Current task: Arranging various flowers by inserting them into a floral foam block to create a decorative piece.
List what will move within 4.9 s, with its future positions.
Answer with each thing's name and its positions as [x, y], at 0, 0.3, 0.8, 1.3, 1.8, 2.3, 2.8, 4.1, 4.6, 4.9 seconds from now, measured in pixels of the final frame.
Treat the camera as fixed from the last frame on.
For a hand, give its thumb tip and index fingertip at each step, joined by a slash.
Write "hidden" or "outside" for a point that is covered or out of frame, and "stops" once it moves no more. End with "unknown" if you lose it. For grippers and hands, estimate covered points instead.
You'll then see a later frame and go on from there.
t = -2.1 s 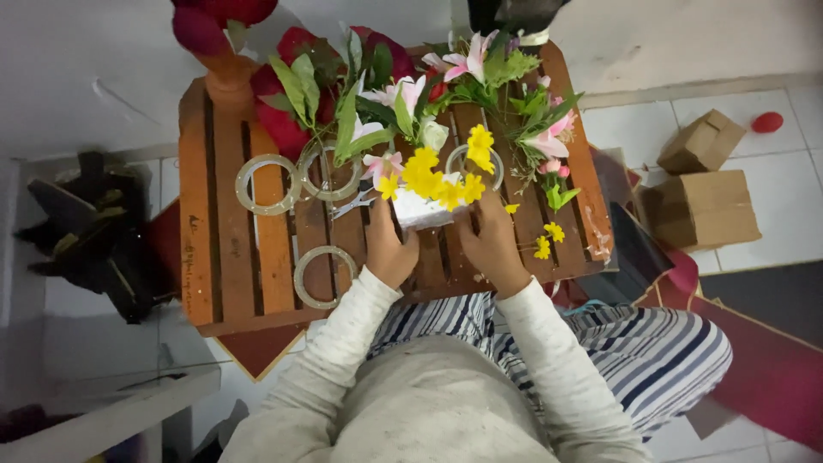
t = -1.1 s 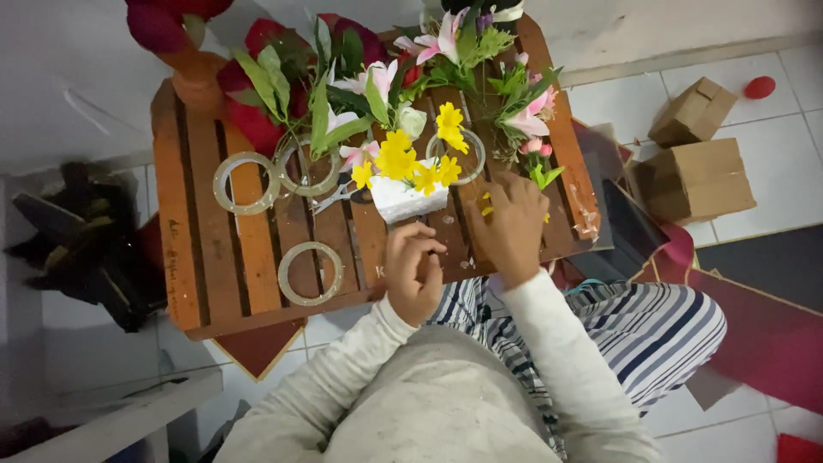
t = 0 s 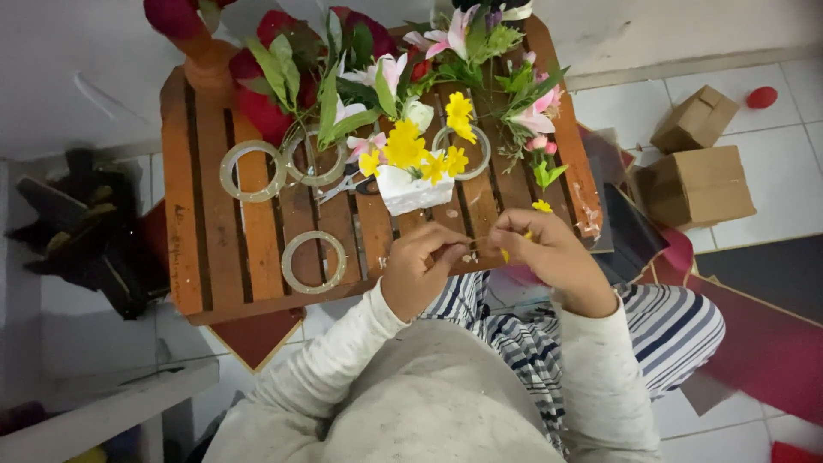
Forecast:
white foam block with yellow flowers: [414, 190] [414, 190] [403, 179] [409, 202] [415, 206] [420, 212] [423, 219] [377, 184] stops
small yellow two-blossom sprig: [513, 246] [356, 200] [294, 174] [319, 165] [324, 168] [330, 172] [333, 182] [269, 162] [253, 213] [384, 243]
yellow flower stem with green leaves: hidden hidden hidden hidden [438, 44] [420, 58] [404, 139] [451, 115] [479, 137] [456, 159]
pink lily stem with green foliage: [455, 36] [455, 36] [455, 36] [455, 36] [460, 33] outside [475, 21] stops
left hand: [467, 244]/[473, 240] [382, 228]/[392, 226] [334, 178]/[350, 184] [349, 181]/[364, 183] [352, 184]/[368, 185] [357, 189]/[374, 188] [362, 197]/[377, 198] [310, 166]/[324, 168] [297, 194]/[316, 194] [420, 247]/[440, 256]
right hand: [494, 230]/[495, 248] [502, 176]/[481, 173] [423, 202]/[441, 150] [457, 168]/[451, 136] [477, 90]/[491, 83] [473, 78]/[464, 77] [498, 87]/[499, 63] [466, 167]/[475, 163] [474, 203]/[482, 199] [459, 234]/[463, 226]

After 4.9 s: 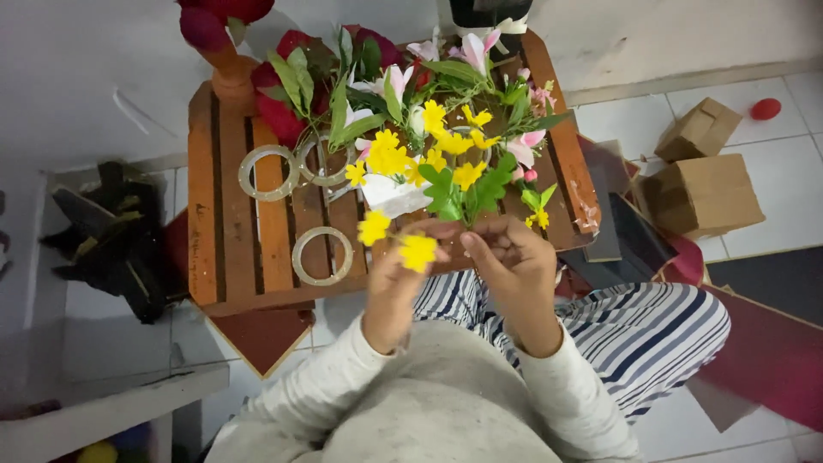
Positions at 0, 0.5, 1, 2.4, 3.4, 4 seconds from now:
small yellow two-blossom sprig: [396, 240] [423, 235] [442, 238] [566, 225] [525, 283] [552, 179]
yellow flower stem with green leaves: [465, 170] [473, 190] [472, 181] [453, 205] [485, 219] [493, 176]
left hand: [429, 248]/[448, 257] [454, 247]/[469, 254] [461, 248]/[465, 232] [447, 240]/[440, 259] [466, 247]/[473, 242] [467, 238]/[477, 250]
right hand: [468, 240]/[471, 233] [481, 254]/[485, 252] [475, 238]/[481, 233] [486, 255]/[487, 237] [480, 259]/[486, 242] [492, 208]/[492, 208]

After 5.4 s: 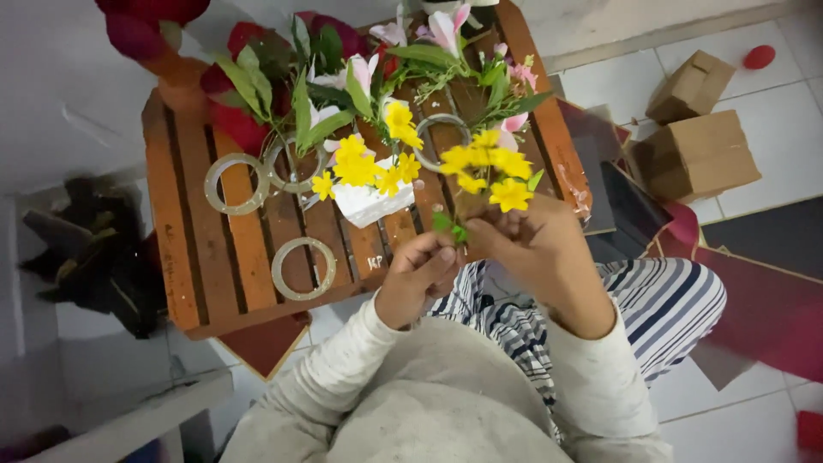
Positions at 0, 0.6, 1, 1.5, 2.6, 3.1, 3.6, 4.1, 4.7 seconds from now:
small yellow two-blossom sprig: [511, 183] [557, 178] [554, 170] [539, 165] [480, 185] [432, 164] [488, 167] [483, 177] hidden
small yellow two-blossom sprig: [523, 213] [523, 213] [523, 213] [523, 213] [523, 213] [523, 213] hidden hidden [537, 233]
yellow flower stem with green leaves: [469, 186] [475, 186] [478, 187] [475, 188] [457, 202] [423, 184] [473, 188] [467, 191] [484, 194]
left hand: [450, 249]/[459, 259] [450, 246]/[452, 250] [455, 247]/[455, 247] [452, 250]/[453, 251] [443, 252]/[444, 263] [425, 231]/[437, 242] [434, 237]/[438, 225] [437, 231]/[447, 231] [451, 238]/[462, 238]
right hand: [476, 230]/[481, 229] [506, 217]/[500, 209] [497, 214]/[496, 197] [489, 216]/[489, 198] [453, 248]/[485, 241] [565, 192]/[562, 179] [494, 208]/[487, 213] [552, 179]/[541, 180] [487, 219]/[487, 206]

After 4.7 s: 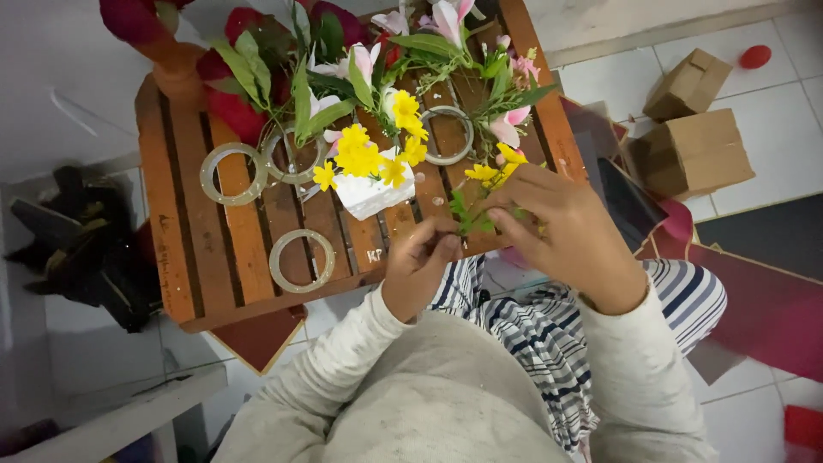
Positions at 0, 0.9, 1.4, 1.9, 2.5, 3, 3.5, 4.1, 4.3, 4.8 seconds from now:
white foam block with yellow flowers: [374, 192] [374, 192] [374, 192] [374, 192] [374, 192] [374, 192] [365, 211] [374, 200] stops
small yellow two-blossom sprig: [540, 229] [537, 228] [477, 188] [497, 218] [488, 235] hidden hidden hidden hidden hidden
yellow flower stem with green leaves: [486, 190] [482, 192] [464, 192] [482, 203] [474, 217] [447, 177] [362, 161] [373, 209] [350, 221] [336, 225]
left hand: [452, 235]/[464, 234] [455, 239]/[465, 247] [456, 242]/[464, 249] [452, 243]/[458, 234] [453, 244]/[454, 234] [358, 227]/[331, 202] [379, 219]/[349, 191] [375, 214]/[350, 185] [384, 234]/[360, 200] [365, 226]/[358, 200]
right hand: [490, 215]/[490, 202] [493, 216]/[491, 207] [476, 228]/[479, 225] [590, 200]/[603, 188] [463, 258]/[465, 238] [438, 223]/[434, 225] [357, 196]/[365, 195] [380, 211]/[379, 203] [377, 210]/[375, 199] [375, 220]/[370, 201]

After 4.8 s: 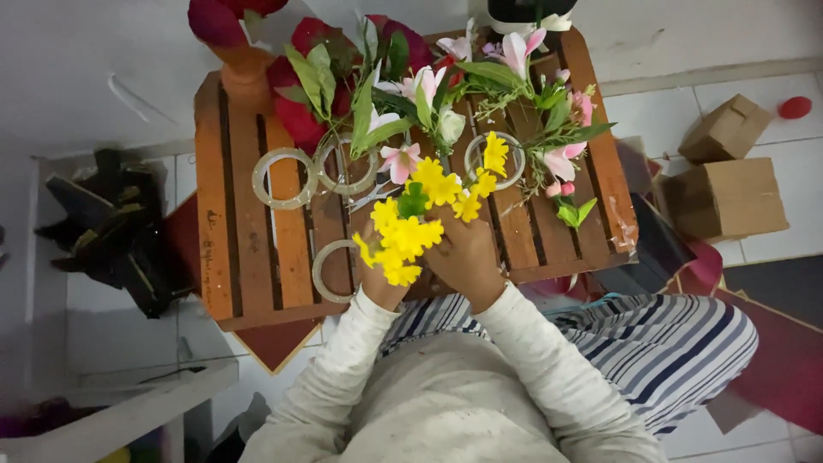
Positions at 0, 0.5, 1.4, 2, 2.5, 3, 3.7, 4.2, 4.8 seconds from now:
white foam block with yellow flowers: [430, 210] [437, 211] [434, 211] [437, 212] [448, 207] [448, 207] [448, 207] [448, 207] [438, 205]
yellow flower stem with green leaves: [401, 238] [432, 223] [416, 228] [404, 222] [414, 212] [414, 212] [414, 212] [414, 212] [400, 209]
pink rosebud sprig with leaves: [568, 201] [568, 201] [568, 201] [568, 201] [572, 204] [547, 227] [527, 242] [582, 199] [522, 207]
left hand: [415, 238]/[411, 212] [431, 226]/[416, 201] [420, 232]/[412, 198] [420, 245]/[392, 201] [464, 272]/[471, 273] [546, 264]/[552, 254] [531, 254]/[538, 242] [471, 251]/[461, 236] [425, 224]/[384, 190]
right hand: [423, 232]/[423, 214] [415, 233]/[415, 218] [431, 236]/[428, 231] [579, 231]/[594, 216] [578, 239]/[582, 239] [549, 259]/[547, 259] [524, 266]/[526, 253] [517, 229]/[526, 221] [476, 194]/[472, 179]

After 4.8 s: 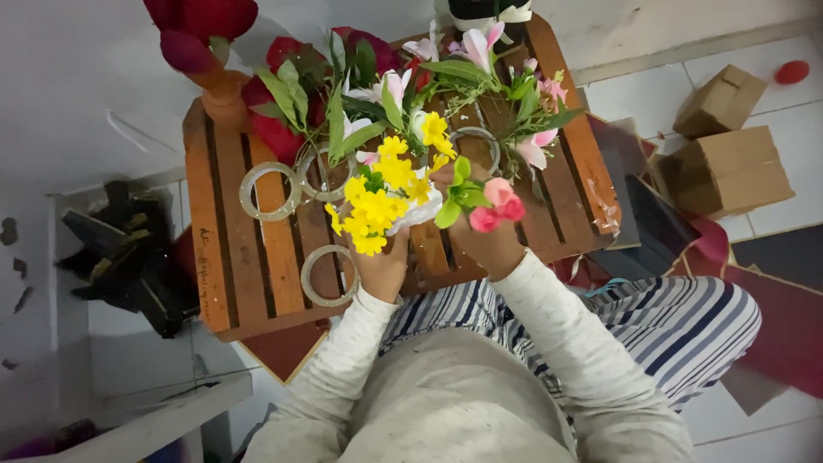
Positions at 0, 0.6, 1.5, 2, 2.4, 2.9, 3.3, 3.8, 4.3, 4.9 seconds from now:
white foam block with yellow flowers: [409, 207] [407, 212] [407, 213] [405, 213] [402, 212] [400, 215] [402, 214] [404, 219] [418, 214] [438, 216]
yellow flower stem with green leaves: [366, 215] [371, 222] [373, 225] [373, 224] [373, 226] [370, 221] [375, 227] [370, 224] [369, 221] [391, 215]
pink rosebud sprig with leaves: [484, 202] [484, 238] [449, 210] [458, 203] [453, 193] [454, 186] [440, 195] [443, 199] [445, 191] [469, 203]
left hand: [401, 226]/[356, 197] [405, 222]/[359, 194] [401, 225]/[359, 197] [404, 226]/[366, 196] [406, 226]/[372, 195] [405, 231]/[379, 199] [405, 232]/[383, 200] [402, 230]/[386, 197] [398, 224]/[387, 192] [413, 223]/[407, 194]
right hand: [438, 193]/[433, 179] [441, 203]/[437, 188] [434, 211]/[430, 193] [437, 208]/[443, 203] [430, 202]/[436, 197] [429, 199]/[442, 203] [430, 202]/[427, 194] [441, 214]/[439, 203] [581, 141]/[574, 132] [537, 108]/[561, 118]

